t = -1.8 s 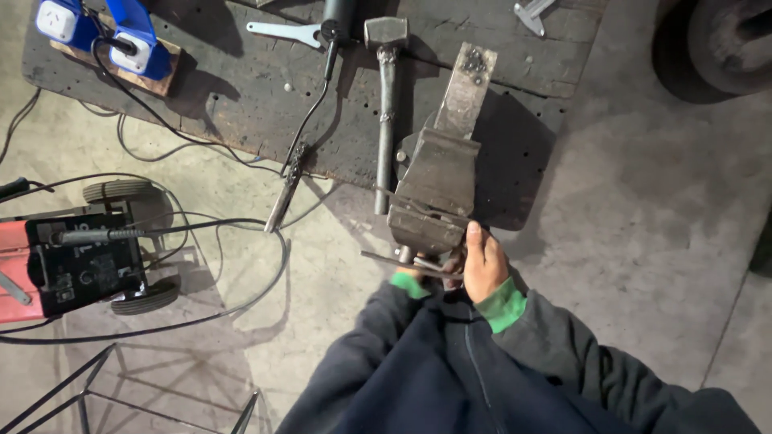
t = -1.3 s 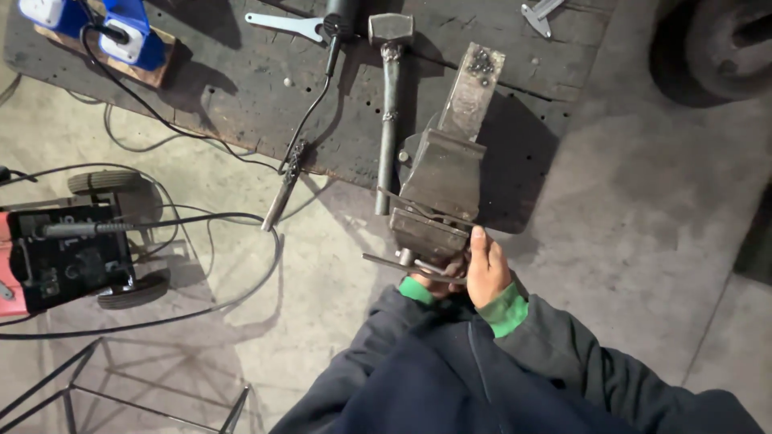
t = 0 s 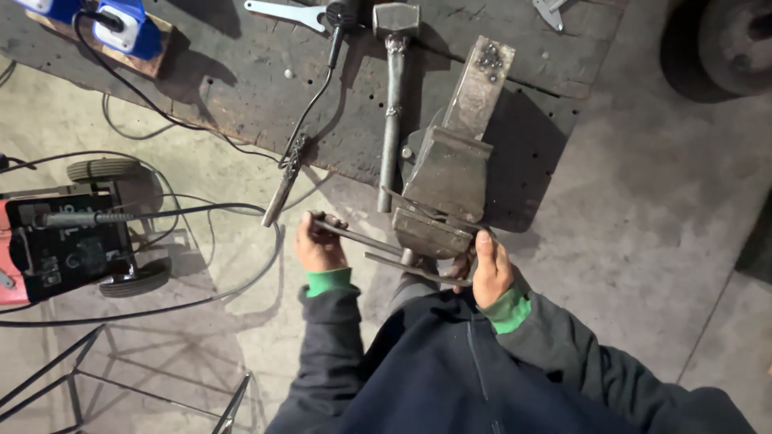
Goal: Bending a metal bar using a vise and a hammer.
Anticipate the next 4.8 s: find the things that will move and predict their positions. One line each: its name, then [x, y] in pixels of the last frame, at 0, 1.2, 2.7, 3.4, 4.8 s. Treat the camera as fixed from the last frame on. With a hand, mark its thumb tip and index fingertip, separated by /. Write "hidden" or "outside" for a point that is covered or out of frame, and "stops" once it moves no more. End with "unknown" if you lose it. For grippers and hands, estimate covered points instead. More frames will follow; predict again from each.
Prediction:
steel vise handle rod: [362, 239] [356, 244] [375, 250] [372, 249] [396, 251]
left hand: [309, 218]/[320, 216] [296, 237]/[323, 239] [319, 234]/[342, 235] [320, 231]/[340, 234] [443, 249]/[441, 240]

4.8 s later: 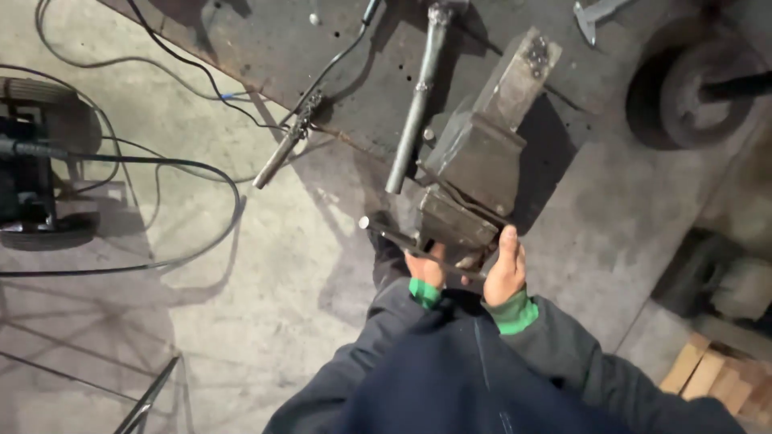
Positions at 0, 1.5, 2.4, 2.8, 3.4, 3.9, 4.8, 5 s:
steel vise handle rod: [396, 239] [388, 233] [410, 247] [410, 247] [384, 224] [395, 241] [382, 226] [372, 222]
left hand: [442, 245]/[442, 236] [357, 207]/[367, 207] [456, 190]/[420, 197] [455, 195]/[425, 201] [334, 189]/[352, 201] [390, 232]/[400, 243] [354, 197]/[376, 205] [327, 188]/[348, 195]
right hand: [514, 234]/[474, 238] [510, 235]/[469, 241] [512, 237]/[474, 240] [500, 227]/[479, 221] [511, 224]/[484, 218] [501, 222]/[472, 223] [501, 228]/[472, 228] [505, 232]/[475, 227]

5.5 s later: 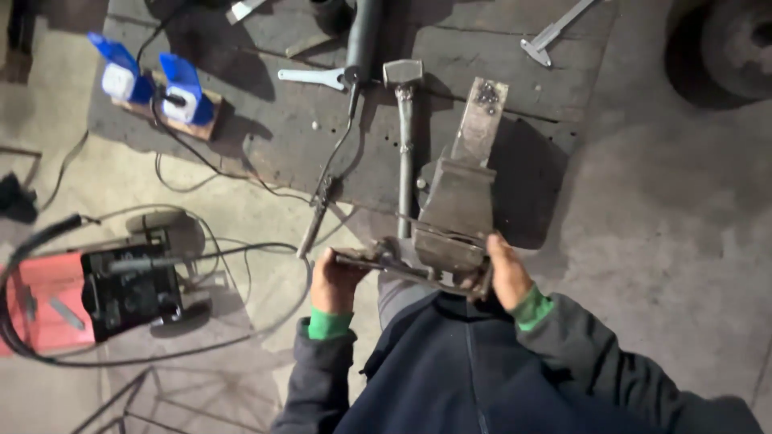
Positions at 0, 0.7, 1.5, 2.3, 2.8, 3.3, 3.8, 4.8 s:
U-shaped flat metal bar: [460, 236] [466, 237] [466, 237] [466, 237] [466, 237] [478, 237] [469, 230] [486, 233]
steel vise handle rod: [384, 265] [395, 273] [454, 284] [429, 294] [422, 306] [423, 285] [418, 264] [415, 272]
left hand: [326, 251]/[351, 254] [339, 253]/[369, 252] [418, 284]/[422, 273] [397, 265]/[402, 260] [432, 263]/[436, 255] [437, 267]/[436, 260] [389, 262]/[378, 249] [385, 224]/[404, 230]
right hand: [498, 239]/[477, 238] [456, 288]/[450, 281] [513, 283]/[506, 286] [464, 292]/[473, 272] [483, 293]/[484, 279] [528, 274]/[512, 260] [514, 233]/[512, 230] [461, 292]/[455, 286]

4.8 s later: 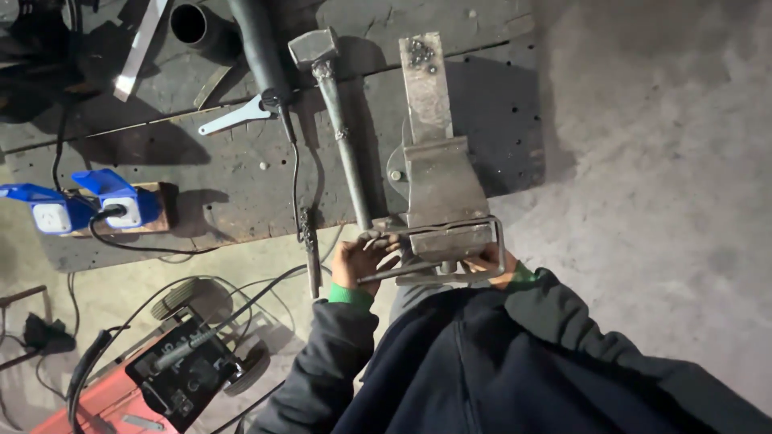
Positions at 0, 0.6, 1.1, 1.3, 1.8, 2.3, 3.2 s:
steel vise handle rod: [411, 269] [471, 259] [461, 275] [461, 282] [445, 277] [447, 256] [474, 262]
left hand: [356, 246]/[378, 240] [416, 247]/[428, 238] [434, 274]/[445, 257] [456, 287]/[461, 267] [456, 286]/[457, 266] [449, 311]/[453, 293] [463, 271]/[464, 253]
right hand: [467, 259]/[459, 255] [528, 241]/[521, 246] [486, 269]/[480, 253] [484, 257]/[472, 244] [443, 252]/[441, 229] [413, 254]/[429, 239] [472, 286]/[488, 257]

